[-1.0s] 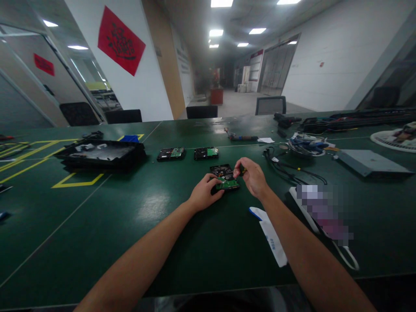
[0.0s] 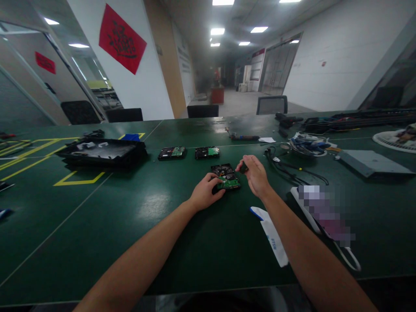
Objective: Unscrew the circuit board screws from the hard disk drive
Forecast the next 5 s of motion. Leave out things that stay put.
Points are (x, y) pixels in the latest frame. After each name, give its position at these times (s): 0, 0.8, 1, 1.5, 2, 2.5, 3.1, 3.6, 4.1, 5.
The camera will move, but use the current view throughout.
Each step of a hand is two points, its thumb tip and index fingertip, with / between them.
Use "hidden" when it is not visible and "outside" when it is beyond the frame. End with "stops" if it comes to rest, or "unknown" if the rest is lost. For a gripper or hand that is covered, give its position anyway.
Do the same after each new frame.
right hand: (245, 156)/(243, 162) (245, 156)/(240, 160) (247, 157)/(244, 163) (249, 155)/(240, 159) (251, 155)/(243, 160) (254, 153)/(243, 160) (252, 154)/(244, 161) (249, 156)/(243, 160) (250, 155)/(244, 161) (257, 152)/(243, 160)

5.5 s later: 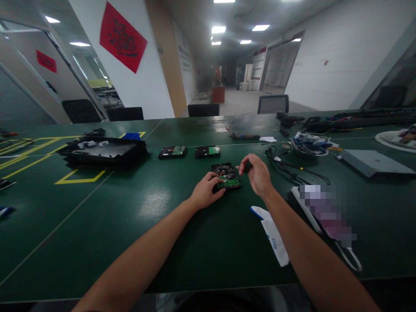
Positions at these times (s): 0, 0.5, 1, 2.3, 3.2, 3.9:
black hard disk drive: (226, 175) (226, 175) (226, 175) (225, 176) (205, 178) (179, 195)
green circuit board: (229, 183) (229, 183) (229, 183) (229, 182) hidden (191, 191)
black and yellow screwdriver: (247, 166) (246, 166) (250, 164) (258, 163) stops
left hand: (224, 190)/(224, 181) (224, 190)/(225, 181) (224, 190)/(224, 180) (226, 185)/(221, 173) (222, 185)/(220, 175) (194, 202)/(202, 181)
right hand: (250, 154)/(244, 162) (248, 155)/(245, 159) (259, 152)/(244, 159) (265, 150)/(256, 157) stops

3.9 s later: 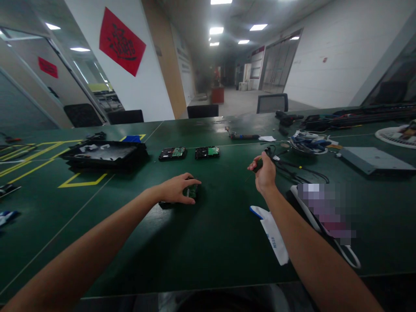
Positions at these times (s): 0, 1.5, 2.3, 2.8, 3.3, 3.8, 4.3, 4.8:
black hard disk drive: (178, 196) (69, 236) (56, 232) (56, 232) (56, 232) (56, 232) (66, 236) (67, 224)
green circuit board: (191, 192) hidden hidden hidden hidden (131, 190) hidden hidden
left hand: (194, 202)/(202, 182) (97, 201)/(87, 207) (134, 180)/(124, 181) (130, 178)/(116, 181) (132, 176)/(123, 177) (138, 192)/(121, 188) (82, 209)/(54, 213) (90, 194)/(62, 208)

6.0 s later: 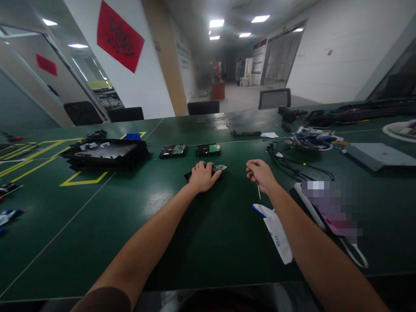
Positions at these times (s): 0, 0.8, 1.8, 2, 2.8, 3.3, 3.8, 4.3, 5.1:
black hard disk drive: (202, 176) (221, 178) (219, 181) (218, 181) (215, 180) stops
green circuit board: (219, 167) (233, 169) (242, 168) (241, 169) (238, 169) stops
left hand: (220, 171)/(213, 165) (230, 189)/(222, 164) (214, 169)/(215, 168) (206, 164)/(212, 168) (199, 195)/(197, 198) (215, 199)/(214, 199) (227, 197)/(230, 192) (234, 201)/(231, 192) (239, 206)/(244, 200)
right hand: (246, 162)/(248, 162) (241, 171)/(241, 168) (250, 169)/(251, 167) (248, 168)/(250, 168) (246, 171)/(248, 169) stops

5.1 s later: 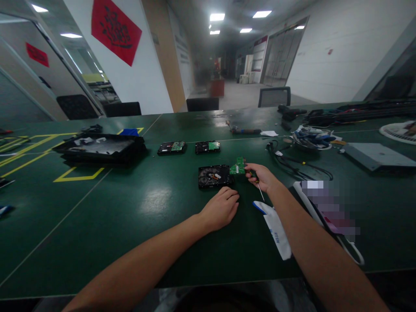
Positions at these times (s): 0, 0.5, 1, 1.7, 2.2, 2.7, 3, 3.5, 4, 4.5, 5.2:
green circuit board: (238, 166) (228, 169) (224, 173) (226, 174) stops
black and yellow screwdriver: (257, 180) (252, 185) (252, 192) (254, 194) (256, 195) (243, 182) (237, 189) (248, 178) (244, 178) (245, 177) (247, 175)
left hand: (239, 204)/(243, 198) (224, 188)/(230, 185) (211, 178)/(206, 169) (219, 186)/(222, 179) (218, 186)/(221, 182) (218, 185)/(220, 180) (217, 185)/(220, 181) (217, 185)/(221, 181) (219, 188)/(223, 182) (219, 184)/(217, 173) (222, 187)/(222, 174)
right hand: (245, 168)/(246, 165) (236, 172)/(236, 167) (231, 175)/(230, 169) (231, 180)/(232, 164) (229, 177)/(232, 164) (234, 186)/(235, 187) (229, 203)/(235, 195) (241, 180)/(243, 182) (238, 183)/(238, 182) (239, 180)/(240, 180) (241, 177)/(241, 177)

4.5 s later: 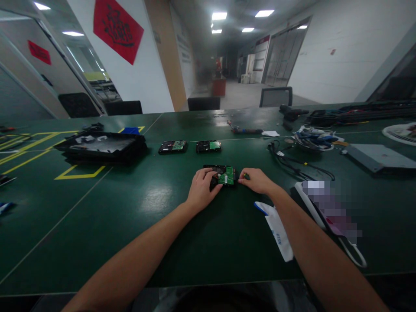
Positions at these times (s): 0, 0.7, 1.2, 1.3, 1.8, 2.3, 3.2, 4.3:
black hard disk drive: (220, 175) (219, 175) (220, 176) (218, 178) (215, 189) (222, 191) (223, 190) (227, 189)
green circuit board: (226, 176) (226, 176) (226, 176) (224, 175) (214, 178) (218, 180) (217, 178) (222, 179)
left hand: (220, 184)/(218, 173) (223, 187)/(223, 174) (216, 170)/(214, 162) (212, 173)/(210, 166) (200, 184)/(203, 172) (216, 207)/(222, 176) (221, 201)/(222, 179) (222, 202)/(223, 181)
right hand: (239, 180)/(241, 180) (242, 177)/(242, 177) (245, 173)/(245, 173) (245, 172)/(244, 171) (239, 171)/(239, 172) (238, 172)/(236, 172) (226, 177)/(225, 179) (249, 167)/(247, 166)

